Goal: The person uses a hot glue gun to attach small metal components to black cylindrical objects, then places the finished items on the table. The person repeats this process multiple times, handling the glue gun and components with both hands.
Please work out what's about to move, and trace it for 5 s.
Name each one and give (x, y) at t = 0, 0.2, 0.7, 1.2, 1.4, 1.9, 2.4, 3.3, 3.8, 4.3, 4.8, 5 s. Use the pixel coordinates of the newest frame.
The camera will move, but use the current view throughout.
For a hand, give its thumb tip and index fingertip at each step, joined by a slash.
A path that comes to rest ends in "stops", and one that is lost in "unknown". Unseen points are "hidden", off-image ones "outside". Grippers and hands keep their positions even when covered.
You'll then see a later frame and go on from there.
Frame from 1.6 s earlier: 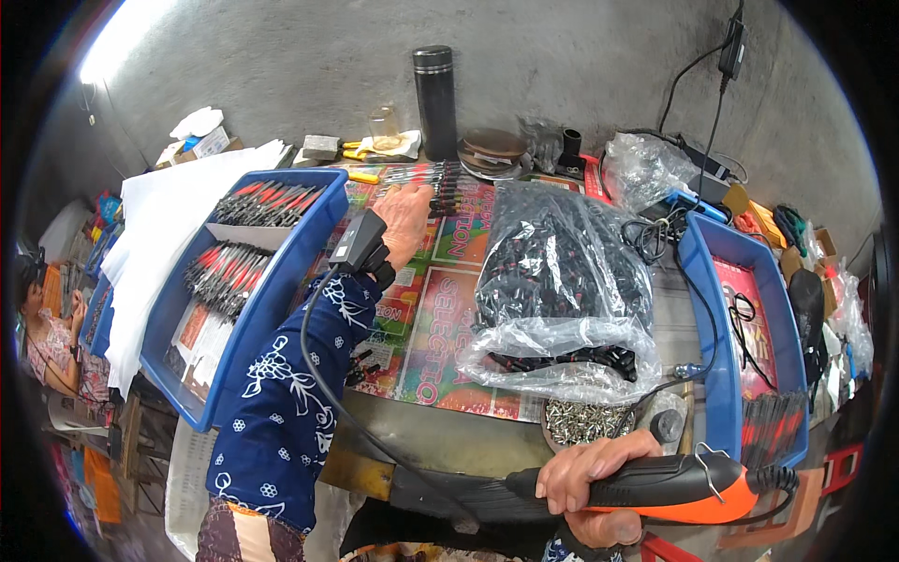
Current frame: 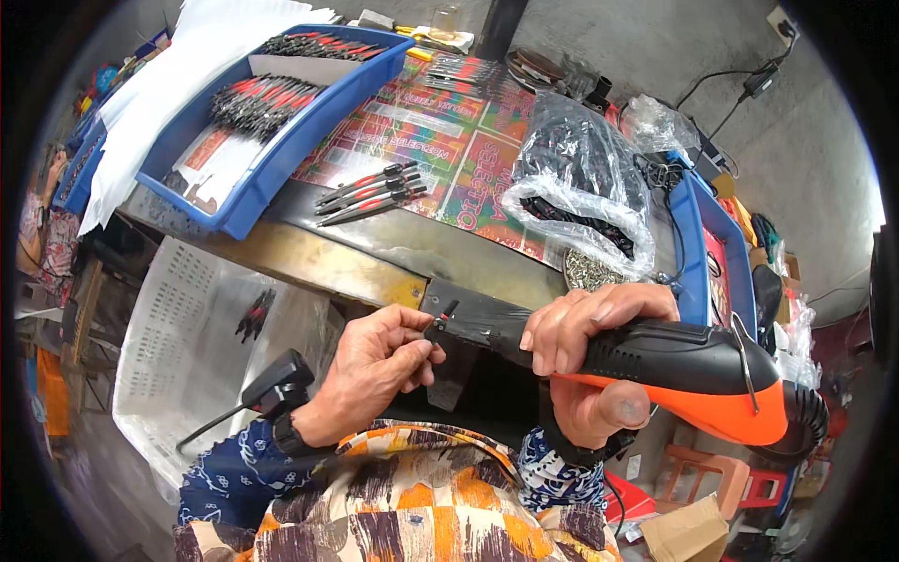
orange and black electric tool: (653, 368) (641, 372) (600, 349) (597, 345) (598, 344) (588, 343) (585, 331) (575, 333) (565, 324) (570, 312) (569, 297) (568, 299)
black and red pen-like compass: (435, 327) (440, 345) (450, 341) stops
left hand: (428, 339)/(434, 327) (441, 348)/(443, 338) (451, 345)/(451, 347) stops
right hand: (586, 427)/(617, 305) (563, 430)/(600, 309) (588, 407)/(550, 280) (561, 400)/(554, 280) (552, 408)/(563, 290) (561, 417)/(531, 302) (556, 384)/(529, 288) (542, 389)/(514, 278) (524, 387)/(509, 276) (439, 376)/(473, 278) (434, 363)/(464, 266) (436, 359)/(467, 267)

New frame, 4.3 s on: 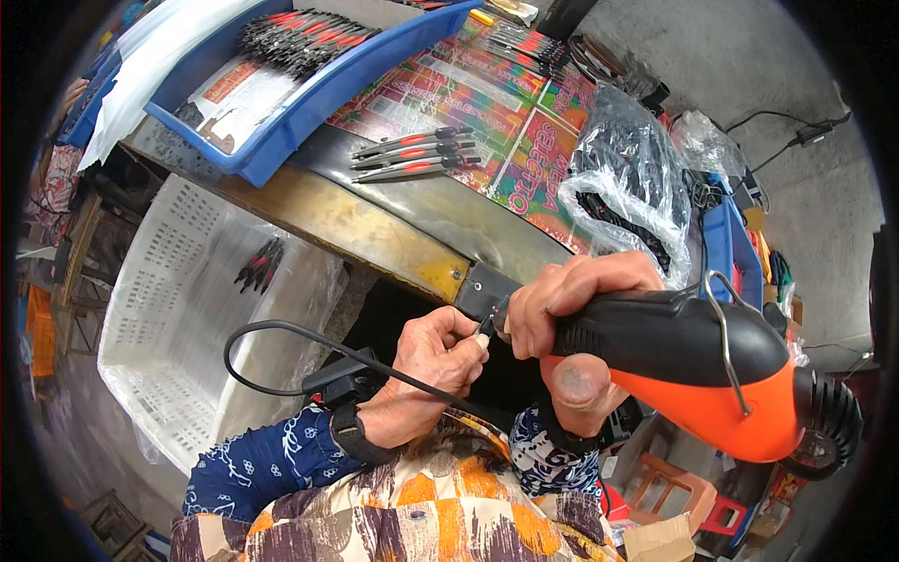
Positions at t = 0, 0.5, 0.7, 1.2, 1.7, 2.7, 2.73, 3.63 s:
orange and black electric tool: (666, 354) (666, 338) (662, 338) (701, 411) (704, 398) (682, 381) (684, 380) (662, 366)
bunch of black and red pen-like compasses: (414, 155) (414, 155) (414, 155) (414, 155) (414, 155) (460, 150) (461, 151) (208, 262)
left hand: (488, 336)/(482, 340) (488, 335)/(483, 339) (487, 335)/(482, 338) (470, 324)/(469, 304) (426, 179)/(428, 162) (435, 167)/(439, 147) (437, 164)/(440, 147) (194, 241)/(199, 237)
right hand: (523, 404)/(556, 287) (521, 390)/(545, 269) (524, 385)/(545, 270) (648, 461)/(664, 314) (633, 424)/(669, 331) (680, 403)/(662, 323) (682, 401)/(664, 323) (639, 377)/(638, 301)

